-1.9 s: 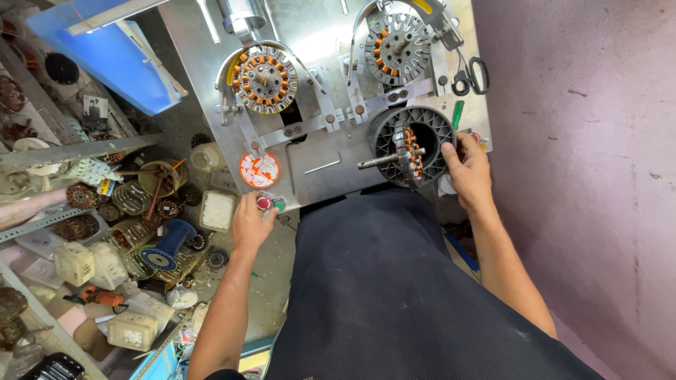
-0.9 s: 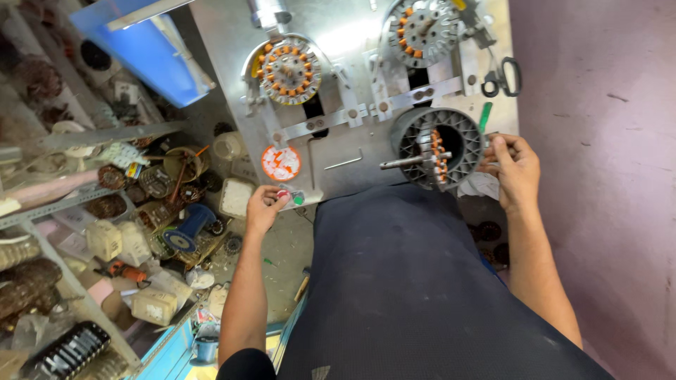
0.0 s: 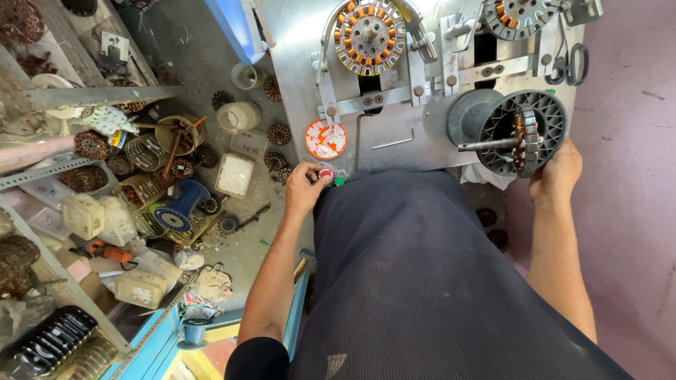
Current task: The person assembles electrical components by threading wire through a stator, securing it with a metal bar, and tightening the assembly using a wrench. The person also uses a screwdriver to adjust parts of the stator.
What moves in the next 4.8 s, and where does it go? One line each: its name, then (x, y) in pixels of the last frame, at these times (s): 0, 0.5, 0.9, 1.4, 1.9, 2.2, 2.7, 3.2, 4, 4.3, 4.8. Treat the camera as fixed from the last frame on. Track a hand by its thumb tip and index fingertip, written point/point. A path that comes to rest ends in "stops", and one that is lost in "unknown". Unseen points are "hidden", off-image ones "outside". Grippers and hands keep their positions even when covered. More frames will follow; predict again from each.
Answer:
thin copper wire: hidden hidden hidden hidden (303, 34) (321, 48) (332, 60) (332, 66) (333, 81) (350, 65) (372, 77)
left hand: (329, 178)/(319, 171) (328, 176)/(318, 172) (298, 93)/(295, 83) (344, 12)/(348, 15) (301, 28)/(303, 32) (315, 42)/(318, 46) (358, 125)/(356, 128) (334, 173)/(316, 173) (339, 181)/(320, 167) (338, 180)/(320, 168) (341, 134)/(331, 127)
right hand: (556, 132)/(548, 132) (532, 150)/(522, 142) (478, 170)/(471, 171) (451, 202)/(448, 200) (434, 183)/(432, 179) (409, 153)/(406, 148) (339, 65)/(333, 60) (341, 68)/(338, 72) (340, 82)/(339, 83) (357, 68)/(354, 71) (379, 80)/(378, 79)

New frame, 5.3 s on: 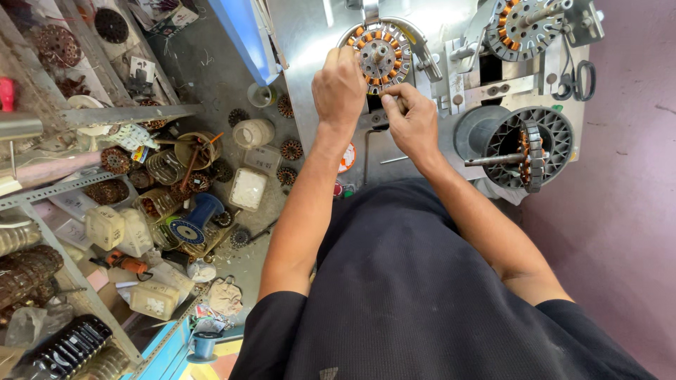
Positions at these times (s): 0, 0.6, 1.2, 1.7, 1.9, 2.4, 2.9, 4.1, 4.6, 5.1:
thin copper wire: (378, 93) (368, 86) (383, 84) (394, 77) (390, 80) (382, 79) (377, 78) (380, 61) (379, 57) hidden
left hand: (358, 53)/(352, 59) (376, 80)/(374, 71) (380, 81)/(379, 74) (389, 74)/(386, 70) (384, 71)/(384, 70) (375, 73)/(374, 75) (380, 89)/(378, 92) (363, 62)/(372, 50) (365, 65)/(374, 53) (367, 73)/(371, 51)
right hand: (386, 97)/(385, 96) (369, 93)/(368, 88) (389, 96)/(386, 88) (407, 83)/(402, 79) (401, 87)/(395, 82) (395, 89)/(392, 76) (383, 74)/(386, 69) (392, 70)/(390, 65) (389, 63)/(385, 64) (400, 111)/(410, 94)

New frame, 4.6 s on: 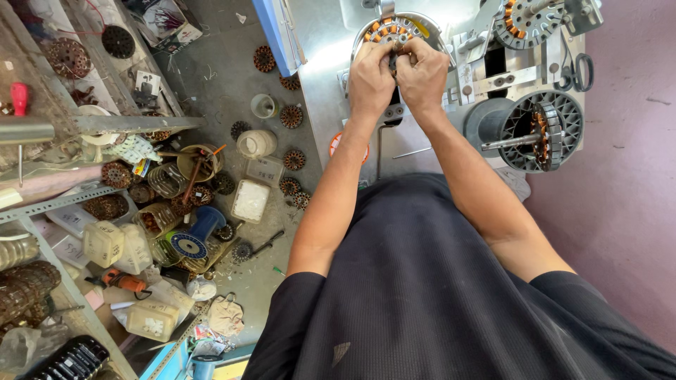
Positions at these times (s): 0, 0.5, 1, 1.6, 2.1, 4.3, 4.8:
left hand: (384, 54)/(392, 42) (386, 61)/(390, 40) (410, 133)/(412, 118) (417, 174)/(414, 168) (391, 174)/(394, 171) (311, 142)/(313, 136) (409, 155)/(410, 134)
right hand: (407, 52)/(403, 53) (418, 97)/(428, 80) (423, 158)/(433, 140) (420, 169)/(427, 164) (405, 197)/(402, 187) unknown

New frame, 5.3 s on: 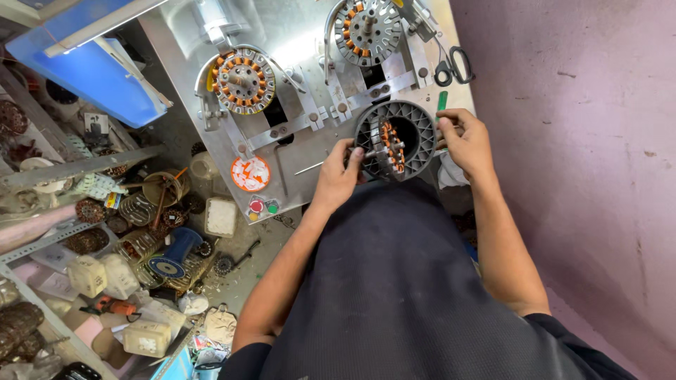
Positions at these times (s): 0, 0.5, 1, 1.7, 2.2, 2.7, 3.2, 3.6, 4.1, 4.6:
copper-wound stator with steel shaft: (389, 148) (361, 169) (360, 170) (359, 169) (361, 165) (361, 166) (366, 163) stops
gray plastic spool: (398, 139) (373, 158) stops
green-handled screwdriver: (441, 103) (441, 110) (437, 109) (395, 77) (392, 68) (452, 84) (422, 166) (390, 188) (395, 181) (396, 161)
left hand: (359, 150)/(356, 143) (331, 166)/(328, 160) (364, 174)/(340, 129) (385, 208)/(346, 131) (385, 210)/(344, 126) (386, 200)/(348, 131) (386, 194)/(366, 134) (359, 164)/(365, 139) (362, 162)/(366, 143) (359, 159)/(367, 140)
right hand: (440, 122)/(439, 114) (430, 117)/(441, 87) (423, 107)/(426, 85) (378, 71)/(405, 34) (375, 64)/(397, 39) (438, 84)/(467, 54) (402, 164)/(449, 149) (381, 178)/(406, 193) (385, 170)/(414, 185) (381, 159)/(412, 150)

